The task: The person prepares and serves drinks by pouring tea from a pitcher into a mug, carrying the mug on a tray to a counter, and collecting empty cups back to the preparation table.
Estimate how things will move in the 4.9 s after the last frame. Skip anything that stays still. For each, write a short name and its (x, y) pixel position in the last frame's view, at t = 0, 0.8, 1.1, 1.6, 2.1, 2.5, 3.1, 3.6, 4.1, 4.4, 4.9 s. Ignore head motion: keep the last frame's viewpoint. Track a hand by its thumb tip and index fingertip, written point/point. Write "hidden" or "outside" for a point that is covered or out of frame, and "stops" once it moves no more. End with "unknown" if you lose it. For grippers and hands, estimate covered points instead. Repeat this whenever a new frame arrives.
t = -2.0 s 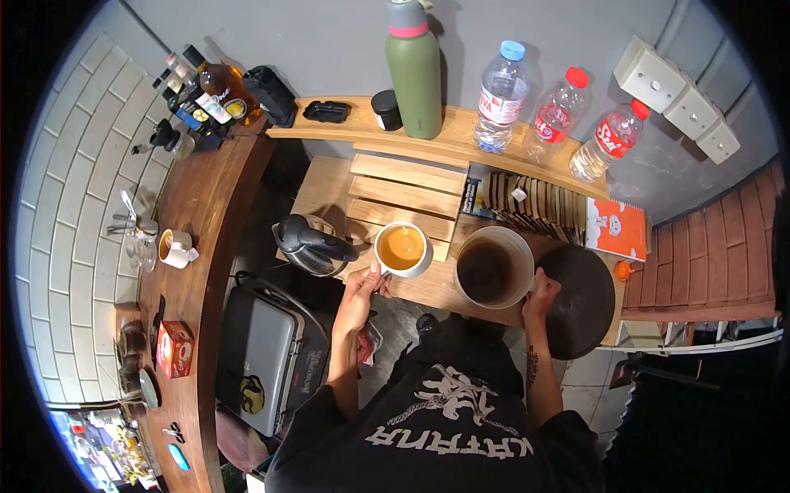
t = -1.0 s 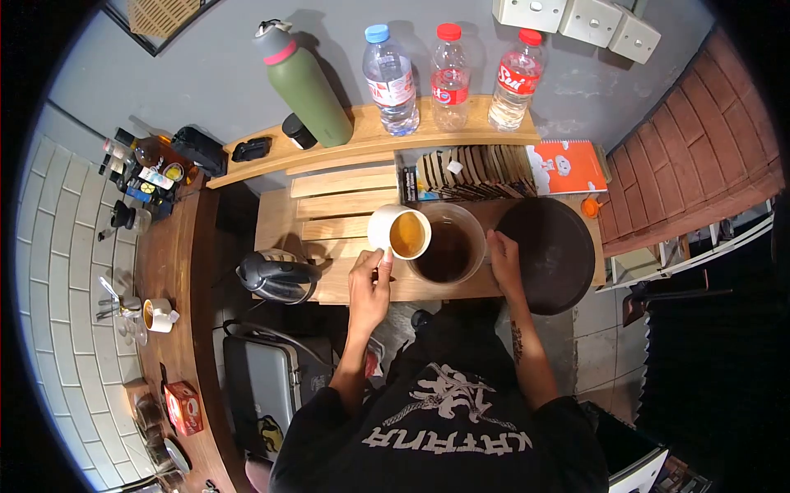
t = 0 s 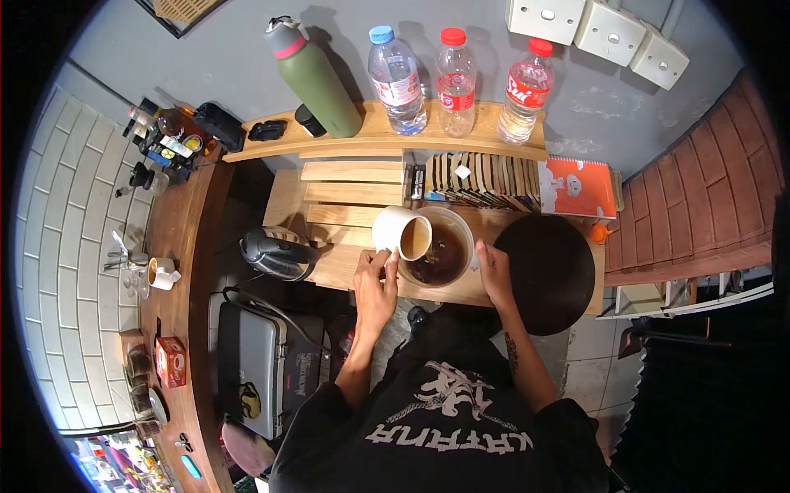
white mug of tea: (404, 234) (438, 241) (512, 252) (546, 271) (548, 275) (547, 286) (617, 368) (661, 443) (674, 471) (680, 479) outside
round dark serving tray: (544, 274) (544, 274) (544, 274) (542, 276) (537, 277) (540, 287) (603, 361) (651, 435) (666, 464) (673, 472) outside
left hand: (394, 254)/(391, 264) (408, 254)/(420, 277) (484, 268)/(496, 284) (533, 280)/(535, 294) (520, 271)/(517, 282) (491, 275)/(486, 269) (608, 322)/(611, 313) (672, 413)/(678, 405) (691, 447)/(697, 443) (697, 460)/(699, 459) outside
right hand: (479, 244)/(473, 256) (544, 252)/(535, 261) (578, 271)/(579, 274) (587, 292)/(598, 284) (582, 300)/(585, 299) (586, 318)/(582, 321) (614, 409)/(605, 412) (631, 475)/(626, 476) outside outside outside

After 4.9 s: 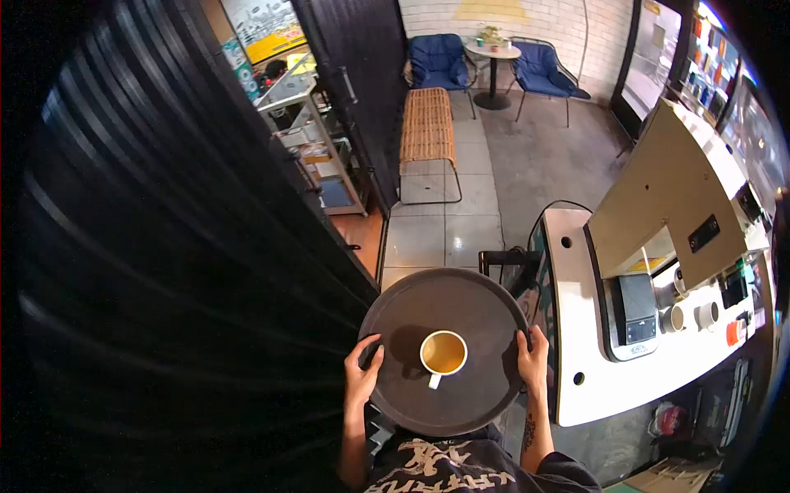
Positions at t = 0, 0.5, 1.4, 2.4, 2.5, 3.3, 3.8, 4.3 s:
white mug of tea: (443, 354) (455, 236) (509, 108) (622, 102) (632, 103) (696, 136) (722, 156) (734, 166)
round dark serving tray: (443, 351) (455, 248) (507, 123) (618, 114) (629, 115) (691, 145) (716, 165) (728, 172)
left hand: (382, 348)/(379, 336) (413, 221)/(410, 211) (486, 96)/(485, 93) (610, 87)/(613, 87) (620, 90)/(623, 89) (679, 116)/(683, 118) (708, 139)/(709, 136) (721, 149)/(722, 146)
right hand: (520, 334)/(524, 338) (523, 253)/(526, 257) (549, 136)/(549, 141) (643, 131)/(642, 133) (651, 131)/(650, 133) (708, 164)/(707, 165) (733, 184)/(732, 185) (743, 190)/(743, 194)

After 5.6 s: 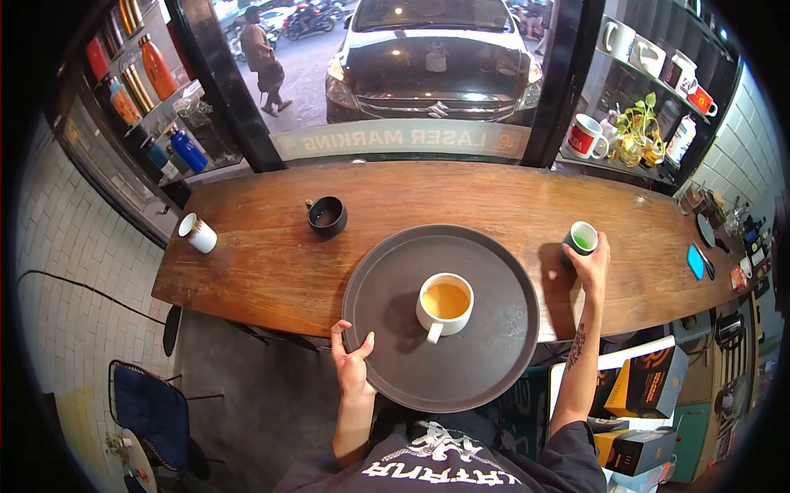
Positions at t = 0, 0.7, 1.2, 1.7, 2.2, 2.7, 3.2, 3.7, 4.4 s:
white mug of tea: (444, 304) (449, 301) (470, 278) (520, 234) (517, 236) (517, 236) (517, 236) (517, 236) hidden
round dark serving tray: (441, 318) (446, 319) (443, 322) (424, 339) (433, 345) (438, 370) (366, 441) (283, 469) (253, 420)
small green cup with white interior: (580, 242) (586, 247) (586, 247) (586, 247) (586, 247) (583, 240) (573, 284) (287, 446) (227, 358)
left hand: (374, 338)/(349, 322) (378, 339)/(355, 321) (368, 337)/(342, 313) (335, 354)/(346, 341) (344, 368)/(364, 355) (352, 412)/(368, 394) (303, 470)/(319, 454) outside/(268, 483) (241, 452)/(251, 446)
right hand: (567, 246)/(586, 236) (468, 338)/(466, 263) (465, 302)/(474, 249) (505, 241)/(536, 213) (519, 244)/(557, 205) (566, 248)/(587, 235) (555, 291)/(575, 271) (283, 461)/(276, 438) (224, 367)/(222, 354)

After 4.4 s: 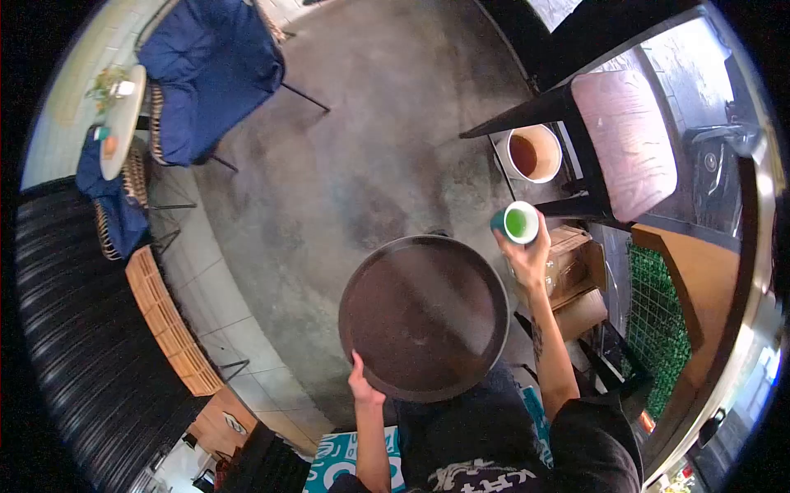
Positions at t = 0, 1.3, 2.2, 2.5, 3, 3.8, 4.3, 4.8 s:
round dark serving tray: (423, 318) (450, 307) (356, 402) (286, 467) (232, 479) outside outside outside
small green cup with white interior: (516, 223) (562, 164) (340, 435) (283, 478) (233, 462) outside outside outside
left hand: (354, 351)/(371, 337) (383, 331)/(395, 321) (341, 452)/(340, 430) (321, 490)/(316, 472) outside/(277, 486) outside outside outside
right hand: (498, 232)/(519, 209) (550, 169)/(569, 168) (342, 454)/(316, 434) (294, 491)/(262, 484) outside/(200, 492) (198, 483)/(198, 478) outside outside

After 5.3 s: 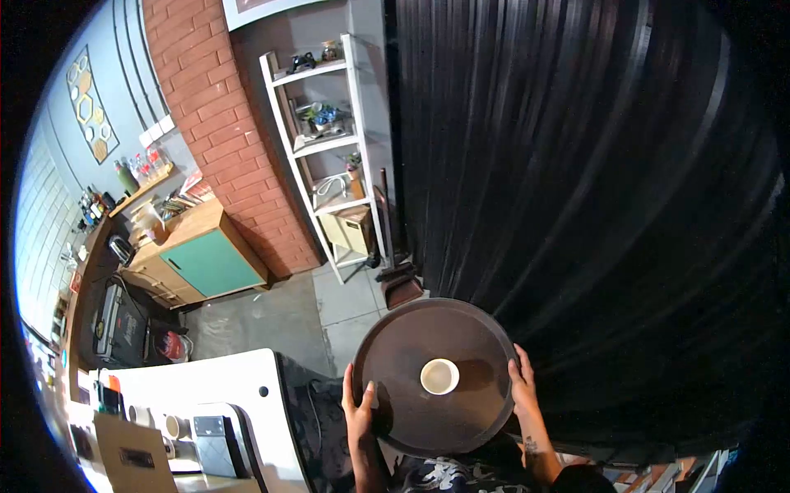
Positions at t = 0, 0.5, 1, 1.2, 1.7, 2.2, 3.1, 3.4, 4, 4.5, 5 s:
round dark serving tray: (434, 376) (338, 262) (245, 241) (216, 232) (191, 238) (188, 230) (188, 224) (187, 224) (187, 224) hidden hidden
small green cup with white interior: (439, 376) (348, 268) (257, 247) (227, 240) (198, 248) (195, 234) (192, 221) (193, 221) (152, 261) (144, 348) (158, 386)
left hand: (372, 385)/(352, 363) (296, 281)/(276, 277) (221, 264)/(208, 274) (198, 254)/(186, 264) (176, 260)/(171, 268) (173, 247)/(173, 253) (174, 242)/(176, 252) (177, 242)/(178, 256) (148, 269)/(149, 276) (135, 330)/(132, 352) (141, 371)/(144, 388)
right hand: (512, 359)/(512, 346) (391, 231)/(392, 224) (275, 208)/(273, 204) (245, 204)/(242, 201) (213, 217)/(213, 214) (207, 210)/(205, 206) (183, 223)/(187, 213) (183, 224)/(186, 217) (148, 263)/(145, 260) (140, 340)/(134, 350) (148, 374)/(146, 389)

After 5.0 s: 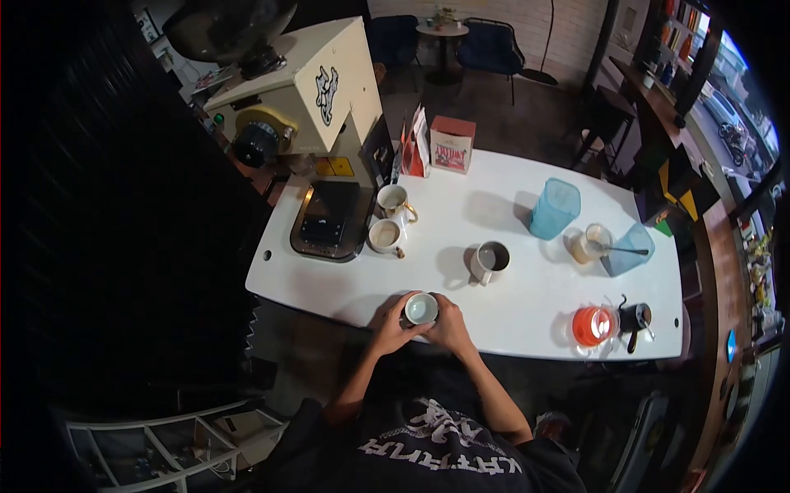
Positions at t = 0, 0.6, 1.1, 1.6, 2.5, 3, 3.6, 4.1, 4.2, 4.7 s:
small green cup with white interior: (420, 309) (397, 280) (397, 280) (397, 280) (397, 280) (397, 280) (399, 284) (391, 227) (390, 216) (390, 213)
short white mug with gold handle: (386, 237) (386, 237) (386, 237) (390, 234) (444, 197) stops
tall white mug with gold handle: (393, 201) (393, 201) (393, 201) (399, 200) (474, 197) stops
left hand: (430, 325)/(420, 293) (408, 291)/(388, 257) (394, 250)/(369, 214) (404, 250)/(383, 209) (447, 211)/(447, 176) (451, 211)/(447, 176) (400, 295)/(413, 266) (397, 235)/(399, 206) (396, 227)/(398, 197) (400, 222)/(399, 190)
right hand: (419, 321)/(427, 296) (413, 294)/(418, 266) (389, 210)/(417, 178) (392, 216)/(411, 195) (458, 201)/(485, 187) (455, 198)/(483, 182) (475, 258)/(508, 228) (474, 266)/(506, 238) (474, 266)/(506, 239) (467, 268)/(504, 249)

